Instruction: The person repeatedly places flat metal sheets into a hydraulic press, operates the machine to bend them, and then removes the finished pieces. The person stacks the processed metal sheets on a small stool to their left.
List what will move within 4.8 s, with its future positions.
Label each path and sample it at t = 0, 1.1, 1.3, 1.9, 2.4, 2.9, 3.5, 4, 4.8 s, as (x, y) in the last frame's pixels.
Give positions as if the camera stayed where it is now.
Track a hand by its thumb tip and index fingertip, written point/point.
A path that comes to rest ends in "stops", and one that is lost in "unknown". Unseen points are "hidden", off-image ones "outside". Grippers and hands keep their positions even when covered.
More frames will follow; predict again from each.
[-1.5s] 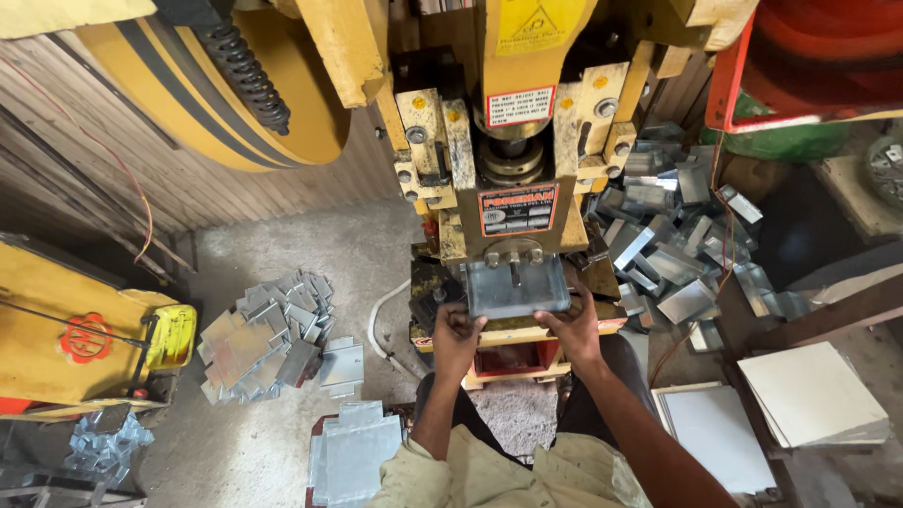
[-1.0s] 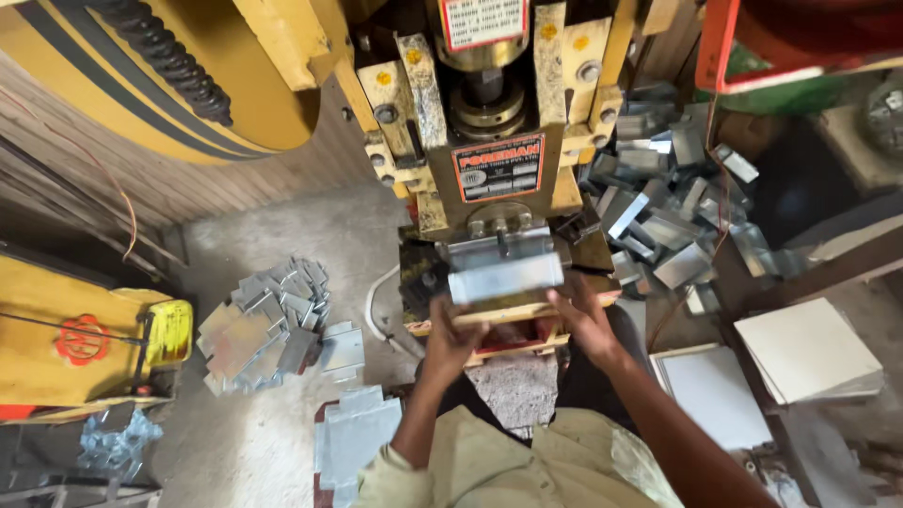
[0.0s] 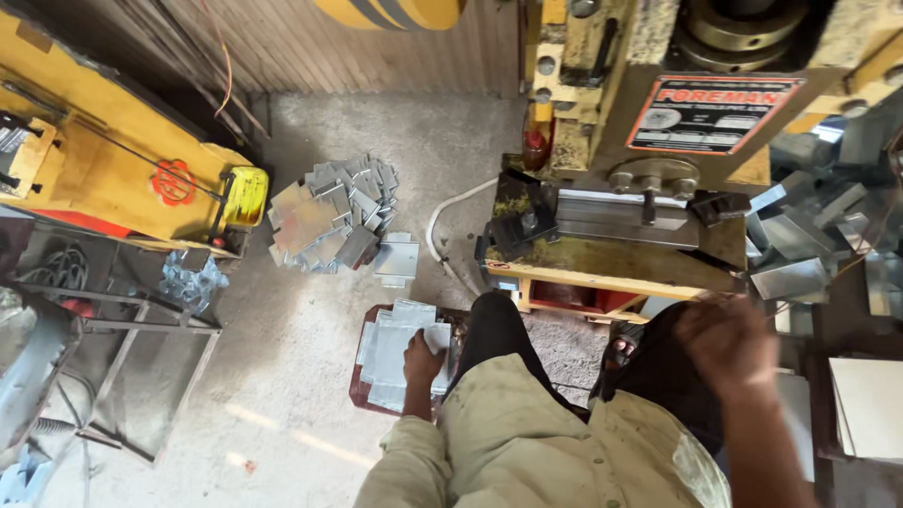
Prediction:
notched metal sheet: (402, 356) (382, 292) (419, 269) (691, 322) (667, 267) (668, 265) (711, 263) (666, 269) (668, 252)
left hand: (449, 347)/(422, 323) (359, 324)/(348, 310) (387, 305)/(372, 292) (571, 319)/(592, 287) (571, 284)/(580, 280) (551, 272)/(580, 280) (571, 285)/(604, 272) (586, 274)/(583, 264) (567, 268)/(582, 276)
right hand: (742, 296)/(720, 300) (609, 339)/(590, 340) (606, 335)/(589, 341) (726, 337)/(694, 327) (709, 285)/(715, 261) (745, 277)/(714, 260) (736, 291)/(725, 278) (740, 310)/(741, 290) (751, 287)/(703, 277)

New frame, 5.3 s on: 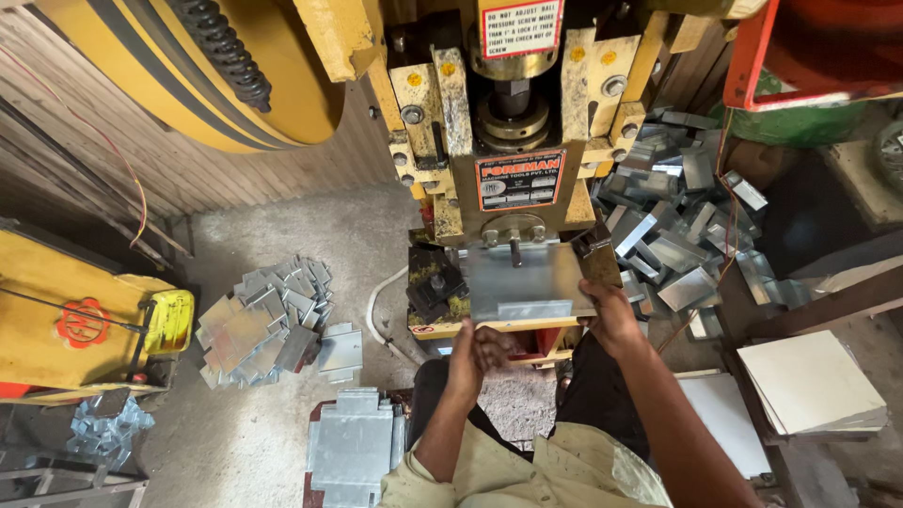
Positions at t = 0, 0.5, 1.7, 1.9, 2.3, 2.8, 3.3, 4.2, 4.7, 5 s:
notched metal sheet: (525, 282) (526, 291) (518, 291) (511, 270) (529, 289) (511, 270) (520, 268) (515, 286) (647, 205) hidden
left hand: (466, 318)/(497, 328) (488, 331)/(484, 316) (529, 386)/(537, 392) (518, 322)/(524, 325) (520, 310)/(534, 326) (493, 326)/(459, 292) (484, 306)/(467, 279) (496, 334)/(470, 306) (452, 426)/(451, 407) (405, 436)/(374, 420)
right hand: (594, 281)/(582, 280) (550, 331)/(544, 336) (535, 330)/(527, 335) (550, 326)/(537, 326) (610, 300)/(569, 302) (531, 316)/(564, 276) (547, 302)/(571, 268) (572, 288)/(569, 283) (694, 247)/(679, 269) (540, 296)/(530, 310)

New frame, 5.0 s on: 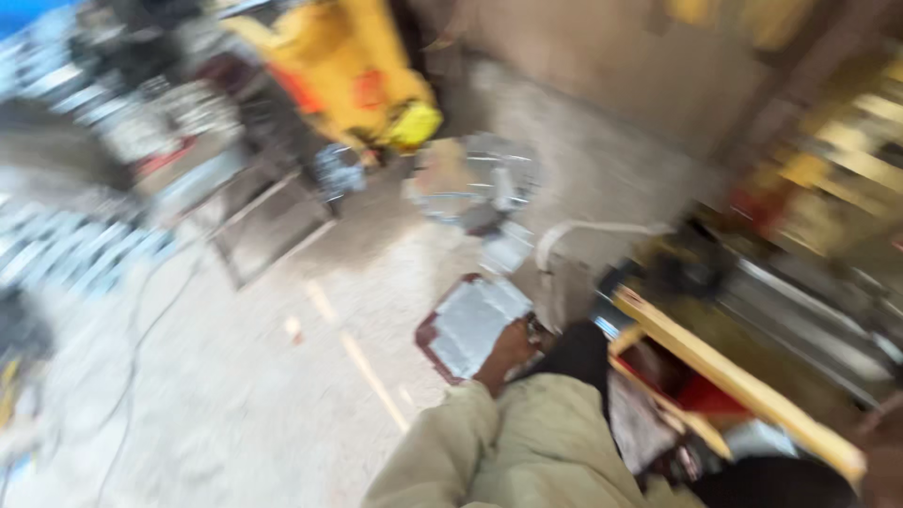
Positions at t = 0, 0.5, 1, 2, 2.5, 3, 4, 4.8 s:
notched metal sheet: (476, 323) (500, 316) (495, 306) (495, 308) (503, 302) (498, 315) (481, 306) (676, 357)
left hand: (549, 344)/(537, 308) (511, 361)/(511, 315) (510, 361)/(502, 315) (540, 357)/(551, 316) (528, 345)/(538, 315) (515, 364)/(493, 325) (480, 334)/(476, 333) (581, 322)/(603, 315)
right hand: (819, 393)/(780, 389) (669, 373)/(654, 370) (659, 388)/(647, 383) (648, 401)/(637, 398) (663, 403)/(651, 400) (654, 402)/(637, 399) (657, 397)/(642, 393) (767, 430)/(710, 410)

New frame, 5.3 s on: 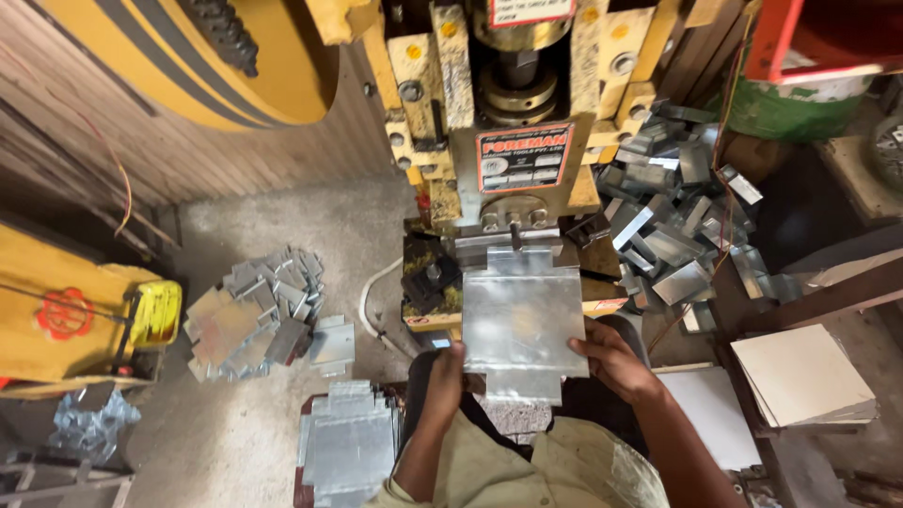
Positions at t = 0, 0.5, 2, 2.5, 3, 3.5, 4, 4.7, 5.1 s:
notched metal sheet: (523, 322) (520, 293) (534, 288) (519, 283) (521, 279) (525, 274) (527, 275) (515, 275) (517, 259)
left hand: (457, 343)/(474, 344) (476, 327)/(473, 310) (497, 342)/(519, 324) (474, 314)/(476, 307) (467, 320)/(469, 308) (442, 310)/(483, 308) (481, 319)/(478, 313) (487, 335)/(495, 334) (512, 312)/(505, 302)
right hand: (569, 339)/(564, 334) (583, 310)/(582, 293) (549, 375)/(525, 364) (588, 310)/(576, 309) (607, 292)/(576, 294) (600, 266)/(567, 273) (549, 326)/(538, 320) (532, 315)/(521, 320) (547, 317)/(533, 321)

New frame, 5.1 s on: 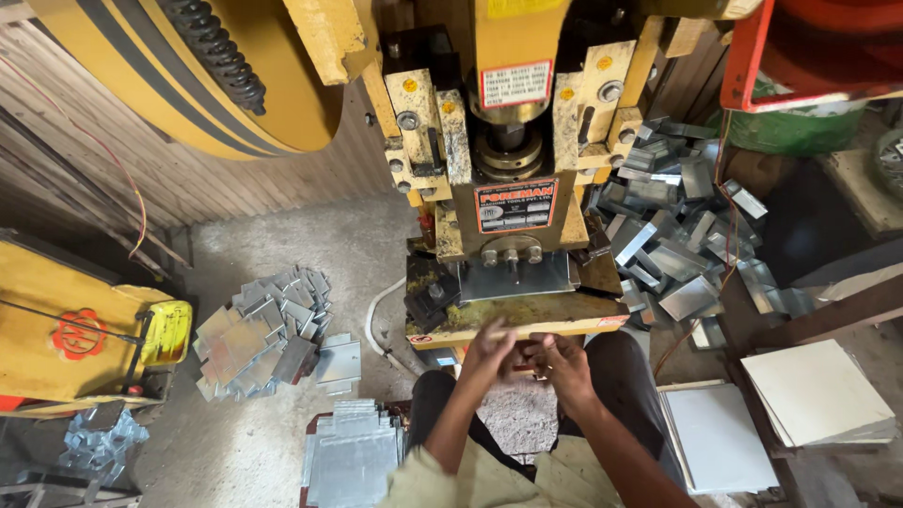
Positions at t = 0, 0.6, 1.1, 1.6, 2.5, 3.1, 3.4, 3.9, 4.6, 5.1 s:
notched metal sheet: (515, 278) (527, 338) (510, 278) (511, 273) (675, 237) hidden hidden hidden hidden hidden
notched metal sheet: (354, 457) (354, 457) (354, 457) (354, 457) (354, 457) (316, 505) (317, 473) (318, 481) (332, 488) (330, 493)
left hand: (511, 332)/(505, 321) (450, 322)/(485, 327) (478, 315)/(470, 301) (481, 315)/(455, 301) (427, 440)/(426, 420) (370, 500)/(313, 497) (350, 499)/(293, 495) outside (415, 479)/(376, 453) (329, 481)/(322, 460)
right hand: (547, 336)/(533, 340) (582, 310)/(574, 296) (538, 313)/(562, 279) (536, 308)/(570, 281) (757, 281)/(716, 266) (545, 382)/(527, 383) (505, 406)/(495, 405) (504, 414)/(495, 418) (521, 423)/(509, 426) (520, 428)/(508, 431)

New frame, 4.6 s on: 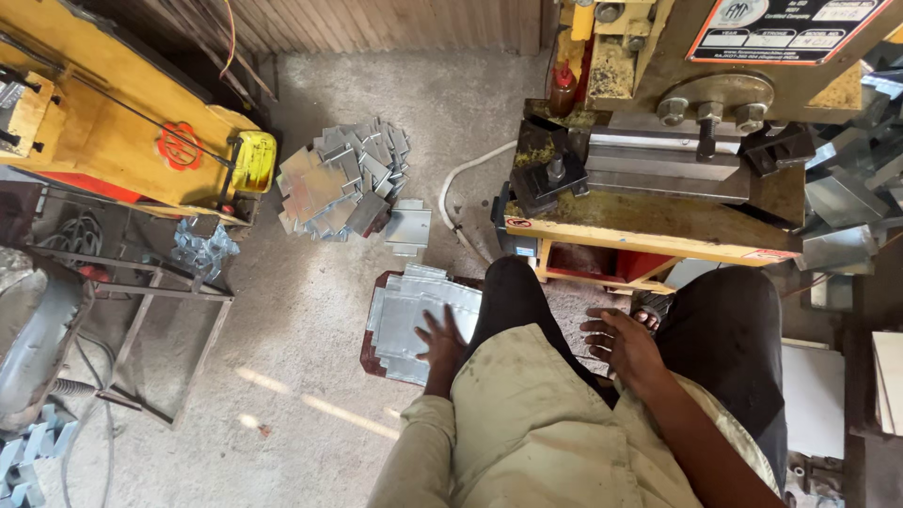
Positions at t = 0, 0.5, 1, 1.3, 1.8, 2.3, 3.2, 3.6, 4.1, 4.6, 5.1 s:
notched metal sheet: (420, 327) (419, 330) (747, 305) outside (807, 203) (843, 186) (795, 227) (856, 166) (839, 170) (762, 170) (846, 170)
left hand: (473, 338)/(439, 307) (395, 319)/(390, 299) (498, 304)/(523, 287) (624, 282)/(649, 273) (588, 226)/(597, 220) (575, 205)/(607, 213) (622, 234)/(617, 215) (611, 217)/(603, 200) (598, 210)/(610, 207) (596, 196)/(637, 214) (615, 214)/(608, 200)
right hand: (607, 318)/(591, 317) (604, 322)/(588, 321) (701, 285)/(638, 303) (766, 286)/(742, 266) (733, 240)/(744, 211) (794, 203)/(758, 183) (819, 245)/(798, 233) (766, 236)/(744, 222) (777, 221)/(759, 198) (761, 178)/(747, 178) (689, 225)/(661, 235)

